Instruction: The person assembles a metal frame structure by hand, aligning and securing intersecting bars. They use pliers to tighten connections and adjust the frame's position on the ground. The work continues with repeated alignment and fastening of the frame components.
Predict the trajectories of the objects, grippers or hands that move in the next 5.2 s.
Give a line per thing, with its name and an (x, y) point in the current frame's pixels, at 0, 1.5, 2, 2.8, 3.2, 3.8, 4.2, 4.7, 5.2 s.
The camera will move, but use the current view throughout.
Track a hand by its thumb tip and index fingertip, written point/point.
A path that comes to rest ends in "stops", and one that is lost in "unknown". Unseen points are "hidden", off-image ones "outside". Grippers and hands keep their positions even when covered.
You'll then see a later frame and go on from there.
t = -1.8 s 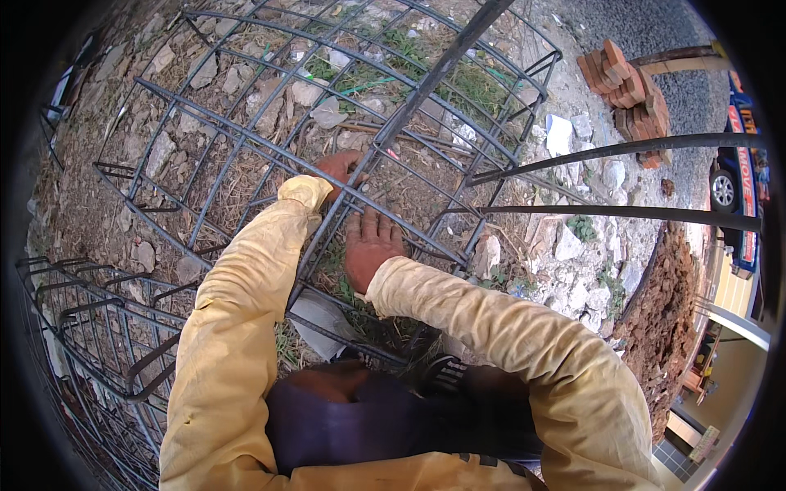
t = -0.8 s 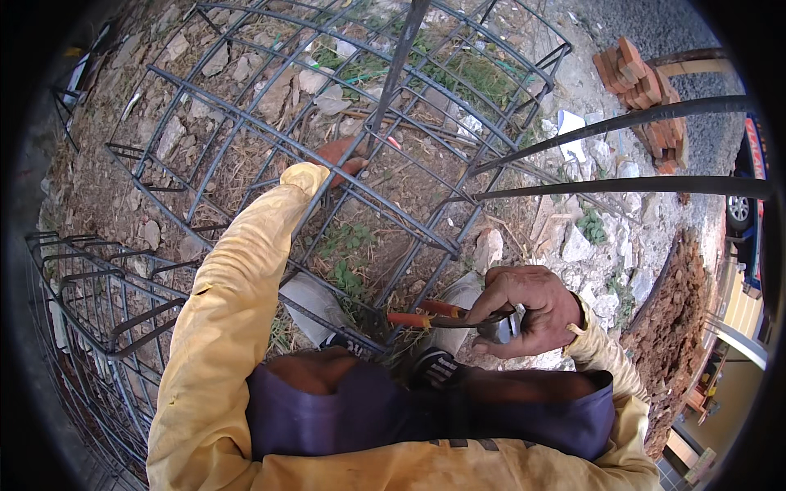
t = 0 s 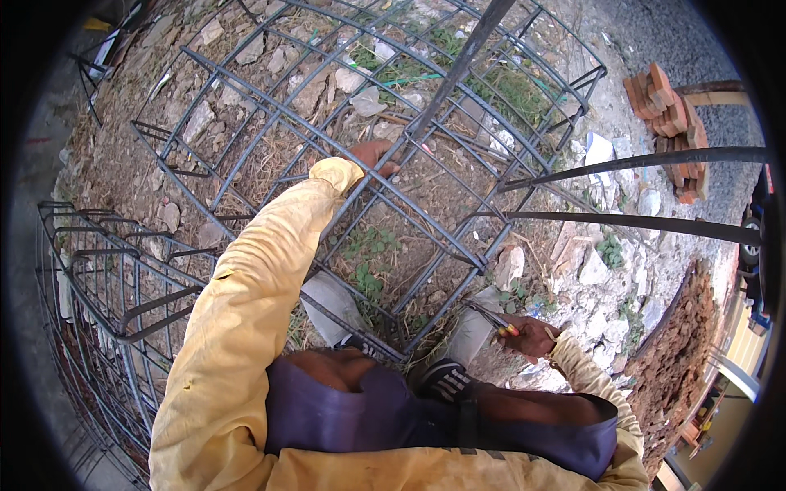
orange-handled pliers: (495, 320) (417, 238) (417, 228) (416, 222) (413, 225) (417, 226) (415, 225) (410, 231) (416, 228)
right hand: (502, 342)/(492, 323) (420, 259)/(414, 235) (419, 240)/(422, 218) (414, 251)/(429, 223) (427, 231)/(404, 238) (421, 239)/(410, 241) (412, 240)/(419, 228) (420, 227)/(402, 236) (420, 240)/(407, 248)

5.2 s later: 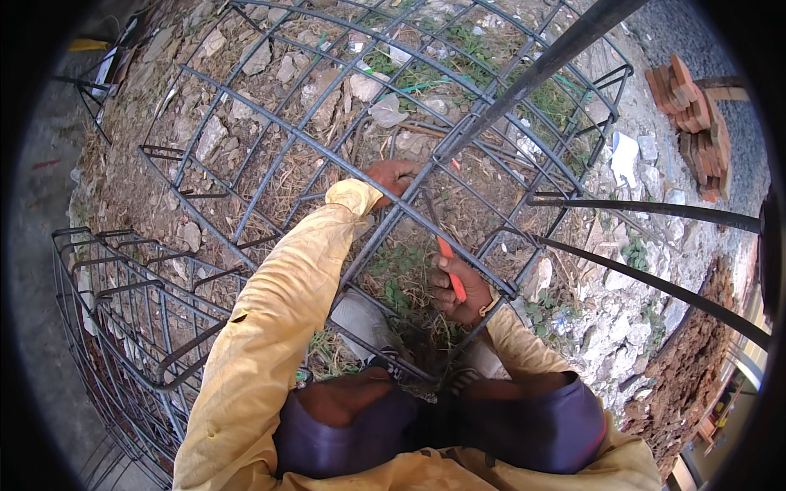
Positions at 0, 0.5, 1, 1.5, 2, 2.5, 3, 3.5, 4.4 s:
right hand: (448, 259)/(435, 266) (455, 245)/(432, 256) (439, 250)/(425, 268) (443, 261)/(434, 266) (453, 252)/(426, 269) (428, 261)/(429, 263) (441, 258)/(436, 265) (450, 251)/(433, 268) (460, 252)/(444, 273)

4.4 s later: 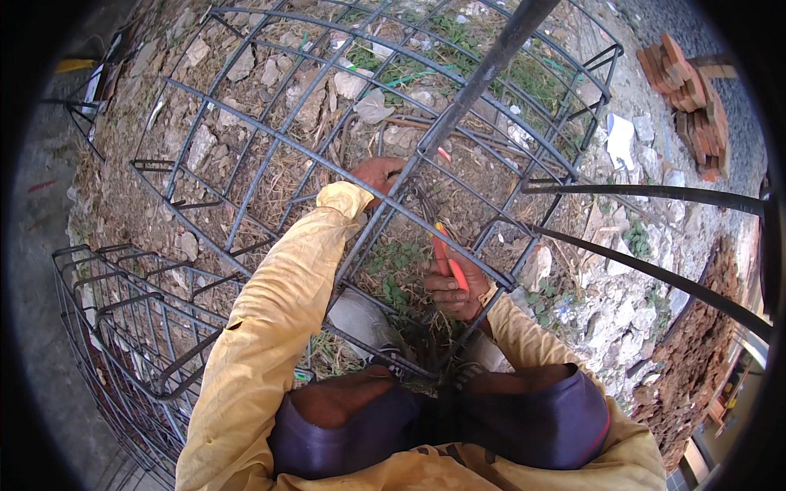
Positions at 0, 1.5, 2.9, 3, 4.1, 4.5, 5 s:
orange-handled pliers: (440, 239) (442, 249) (426, 248) (424, 250) (416, 239) (408, 251) (412, 269)
left hand: (403, 181)/(413, 168) (411, 226)/(397, 230) (424, 232)/(412, 235) (425, 233)/(410, 237) (401, 184)/(403, 197) (402, 193)/(403, 217) (418, 223)/(421, 233)
right hand: (453, 246)/(439, 267) (459, 240)/(431, 254) (430, 266)/(426, 269) (426, 272)/(423, 274) (451, 252)/(439, 262) (428, 330)/(411, 320) (414, 290)/(417, 266)

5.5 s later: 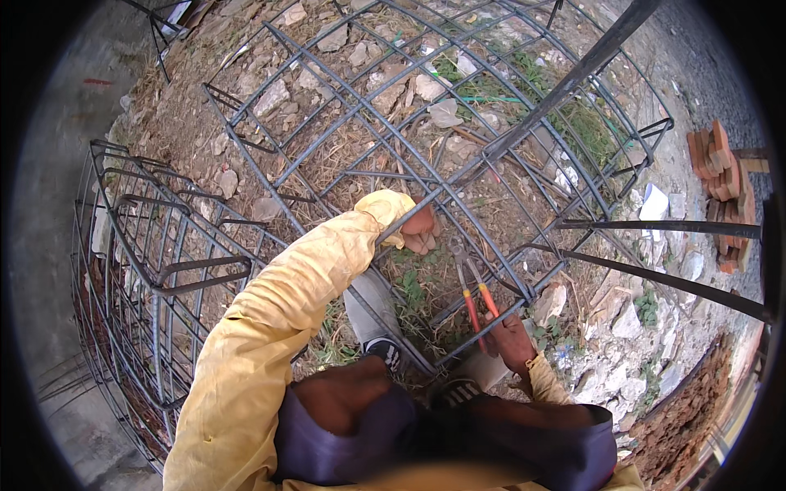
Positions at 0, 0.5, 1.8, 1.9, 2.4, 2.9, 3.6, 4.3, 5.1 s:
left hand: (424, 243)/(435, 241) (451, 213)/(455, 218) (459, 212)/(454, 220) (451, 211)/(445, 211) (454, 173)/(450, 166) (440, 155)/(436, 153) (439, 166)/(430, 161) (424, 166)/(418, 165) (430, 165)/(423, 161)
right hand: (483, 317)/(479, 310) (458, 262)/(445, 261) (452, 244)/(443, 249) (453, 247)/(448, 251) (447, 244)/(442, 246) (462, 222)/(465, 207) (457, 201)/(451, 200) (451, 202)/(446, 200) (452, 201)/(453, 200)

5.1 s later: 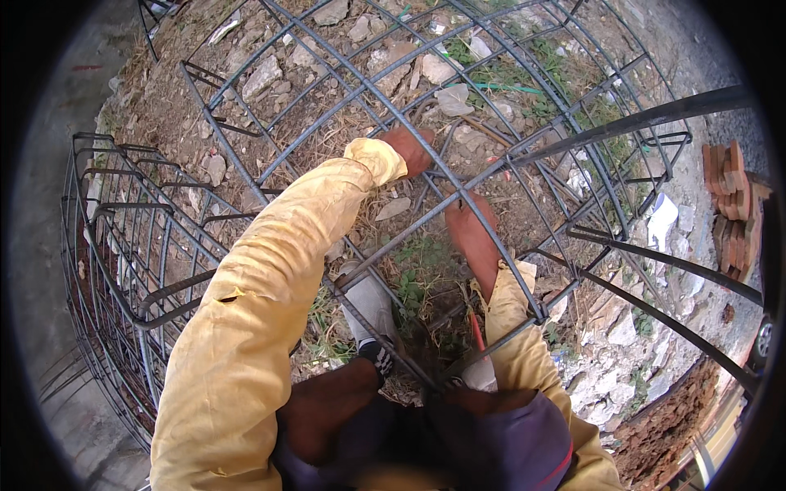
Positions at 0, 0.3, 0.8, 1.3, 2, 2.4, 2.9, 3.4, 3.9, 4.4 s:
left hand: (428, 156)/(420, 150) (436, 156)/(426, 152) (437, 155)/(432, 149) (432, 151)/(428, 145) (421, 164)/(415, 158) (413, 186)/(417, 175) (421, 183)/(406, 160) (412, 187)/(391, 163) (408, 180)/(391, 162) (404, 178)/(391, 155)
right hand: (452, 198)/(452, 196) (459, 197)/(457, 193) (460, 194)/(461, 191) (449, 196)/(449, 192) (436, 190)/(432, 181) (439, 191)/(433, 181) stops

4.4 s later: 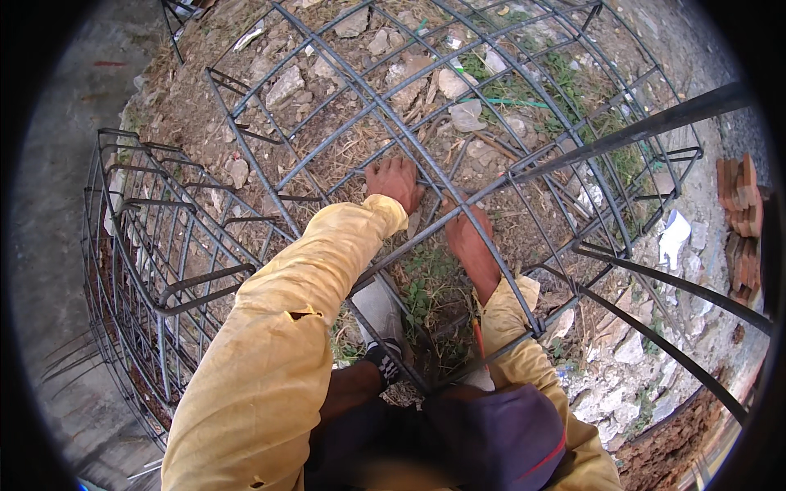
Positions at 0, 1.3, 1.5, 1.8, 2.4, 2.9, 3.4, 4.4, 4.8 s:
left hand: (419, 189)/(407, 167) (420, 196)/(407, 177) (418, 189)/(404, 181) (415, 185)/(405, 181) (410, 178)/(403, 177) (408, 184)/(406, 176) (415, 176)/(410, 174) (423, 177)/(423, 181) (425, 184)/(424, 184)
right hand: (453, 207)/(448, 194) (452, 208)/(449, 193) (454, 207)/(450, 194) (448, 205)/(452, 193) (447, 206)/(450, 195) (443, 206)/(449, 201) (448, 205)/(449, 198) (417, 216)/(429, 192) (408, 227)/(415, 204)

